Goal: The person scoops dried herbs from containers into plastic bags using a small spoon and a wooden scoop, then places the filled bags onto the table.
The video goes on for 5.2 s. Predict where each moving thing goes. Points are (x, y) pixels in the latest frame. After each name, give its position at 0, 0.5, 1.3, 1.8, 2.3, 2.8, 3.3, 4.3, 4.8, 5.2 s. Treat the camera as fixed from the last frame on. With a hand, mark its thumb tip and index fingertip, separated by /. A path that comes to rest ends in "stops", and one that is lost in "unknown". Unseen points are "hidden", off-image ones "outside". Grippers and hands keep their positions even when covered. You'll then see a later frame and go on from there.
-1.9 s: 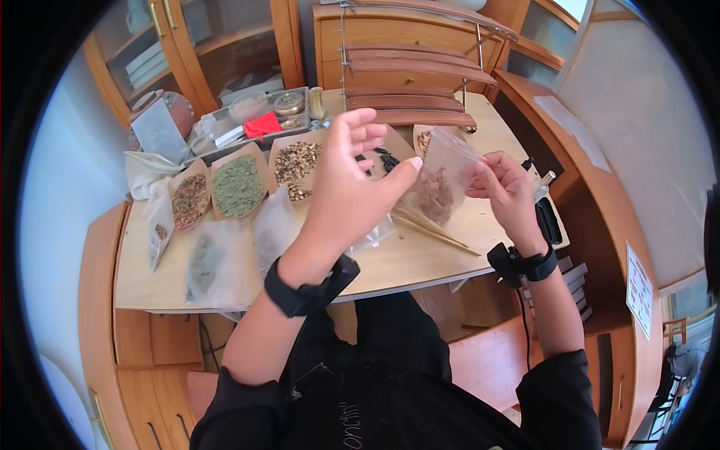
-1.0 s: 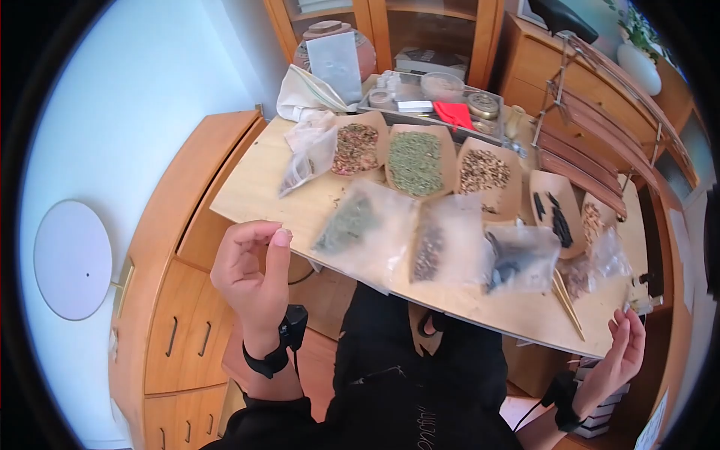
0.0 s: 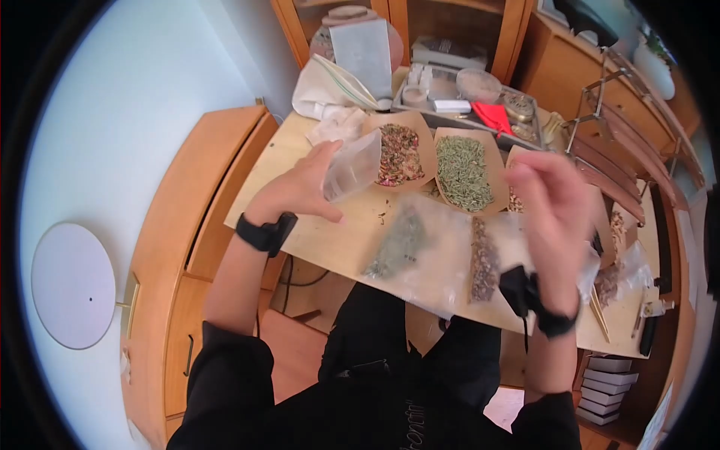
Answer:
frosted bag for dried rose petals: (352, 168) (355, 165) (364, 143) (368, 147) (372, 140) (370, 140) (374, 136) (383, 121) (387, 118) (401, 113)
left hand: (339, 216)/(339, 141) (335, 210)/(338, 146) (342, 174)/(349, 116) (339, 178)/(351, 121) (345, 169)/(350, 111) (343, 167)/(348, 113) (351, 166)/(351, 118) (352, 92)/(360, 96) (367, 79)/(371, 81) (374, 73)/(378, 73)
right hand: (520, 173)/(516, 167) (456, 218)/(465, 213) (475, 213)/(483, 210) (496, 200)/(502, 200) (498, 203)/(505, 203) (497, 203)/(504, 203) (395, 155)/(398, 133) (405, 140)/(416, 130) (401, 144)/(416, 138) (422, 137)/(433, 138)

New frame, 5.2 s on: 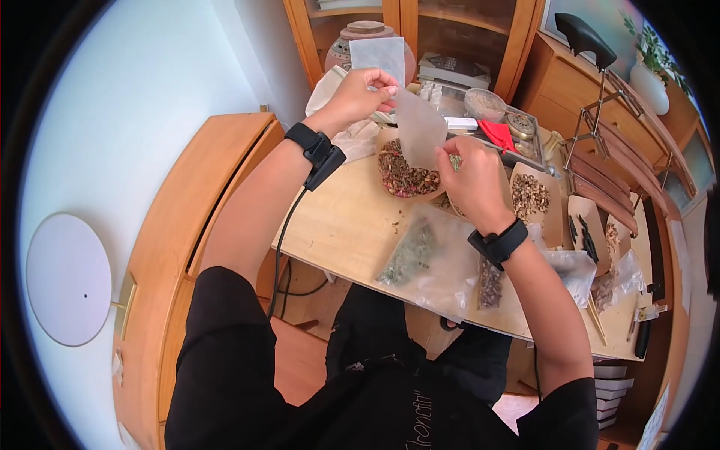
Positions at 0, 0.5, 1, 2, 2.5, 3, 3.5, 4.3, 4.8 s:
frosted bag for dried rose petals: (420, 128) (418, 133) (408, 132) (371, 154) (338, 184) (335, 190) (337, 207) stops
frosted bag for green herbs: (429, 260) (429, 260) (429, 260) (429, 260) (429, 260) (427, 239) (436, 246) (446, 252) (450, 180)
left hand: (395, 88)/(398, 89) (392, 92)/(394, 93) (389, 88)/(392, 87) (339, 143)/(336, 128) (309, 177)/(310, 160) (307, 182)/(303, 164) (379, 234)/(381, 213) (412, 244)/(418, 241) (412, 170)/(409, 162)
right hand: (440, 152)/(449, 153) (443, 154)/(448, 154) (429, 158)/(434, 157) (429, 170)/(436, 168) (446, 214)/(449, 213) (414, 270)/(420, 264) (408, 295)/(411, 281) (421, 313)/(420, 294) (448, 248)/(448, 234)

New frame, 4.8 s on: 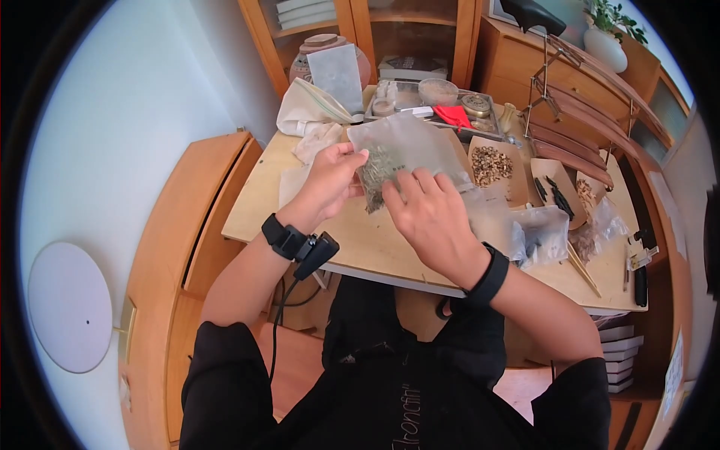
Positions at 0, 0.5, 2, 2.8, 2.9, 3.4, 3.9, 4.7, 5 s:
frosted bag for green herbs: (407, 159) (412, 148) (452, 115) (459, 105) (454, 107) (430, 98) (377, 146) (368, 162) (300, 153)
left hand: (366, 151)/(366, 147) (388, 131)/(376, 128) (446, 113)/(443, 114) (453, 106)/(450, 106) (452, 105)/(451, 106) (430, 75)/(433, 88) (337, 173)/(344, 153) (331, 190)/(334, 171) (277, 177)/(279, 164)
right hand: (405, 210)/(402, 196) (420, 190)/(415, 174) (457, 146)/(464, 134) (461, 137)/(469, 127) (460, 137)/(470, 127) (437, 141)/(440, 120) (446, 197)/(463, 152) (427, 226)/(436, 191) (482, 206)/(487, 191)

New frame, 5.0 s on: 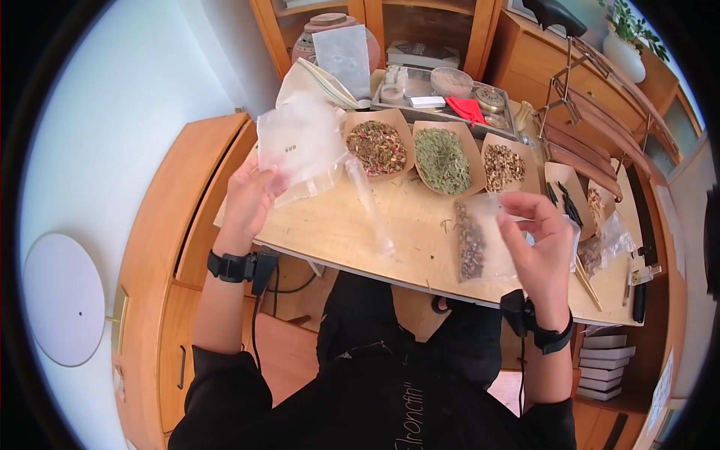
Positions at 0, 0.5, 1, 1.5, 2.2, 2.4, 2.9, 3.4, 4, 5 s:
frosted bag for green herbs: (300, 141) (315, 164) (321, 163) (314, 162) stops
frosted bag for brown herb pieces: (487, 237) (491, 236) (493, 235) (514, 195) (500, 170) (502, 165) (501, 163) (524, 157) (531, 137) (461, 257)
frosted bag for black sticks: (568, 242) (568, 242) (568, 242) (568, 242) (568, 242) (568, 242) (568, 242) (568, 242) (568, 242) (559, 254)
left hand: (274, 168)/(277, 152) (293, 182)/(276, 161) (316, 181)/(310, 158) (469, 185)/(472, 186) (488, 150)/(488, 152) (493, 147)/(490, 149) (497, 146)/(492, 148) (523, 124)/(509, 132) (543, 124)/(523, 134) (442, 274)/(439, 243)
right hand: (501, 218)/(506, 201) (522, 231)/(534, 217) (521, 229)/(525, 217) (540, 186)/(543, 174) (556, 205)/(562, 192) (559, 206)/(565, 197) (547, 207)/(553, 199) (525, 181)/(530, 179) (531, 178)/(534, 176) (578, 240)/(582, 239)

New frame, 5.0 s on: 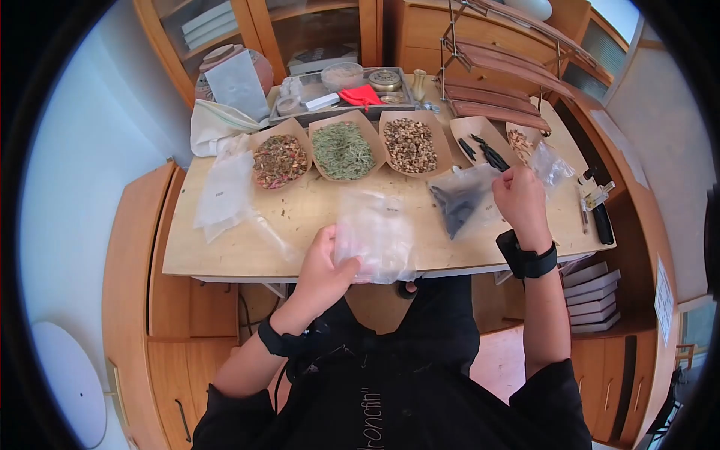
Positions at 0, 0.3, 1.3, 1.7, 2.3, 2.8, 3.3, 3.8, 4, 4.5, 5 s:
frosted bag for brown herb pieces: (375, 235) (378, 231) (418, 241) stops
frosted bag for black sticks: (464, 198) (465, 195) (473, 132) (476, 138) (470, 133) (466, 134) (465, 137) (469, 132) (471, 132) (480, 134) (464, 133)
left hand: (360, 257)/(351, 229) (354, 250)/(331, 210) (453, 102)/(466, 112) (458, 112)/(464, 120) (455, 106)/(458, 114) (455, 109)/(456, 116) (456, 111)/(457, 118) (461, 105)/(454, 116) (465, 101)/(457, 115) (482, 103)/(471, 110) (456, 107)/(451, 114)
right hand: (500, 181)/(506, 179) (496, 169)/(497, 173) (510, 125)/(508, 130) (510, 179)/(510, 179) (515, 169)/(516, 172) (520, 166)/(521, 169) (517, 170)/(517, 169) (518, 169)/(517, 171) (517, 169)/(516, 169) (515, 170)/(515, 169) (516, 164)/(520, 172)

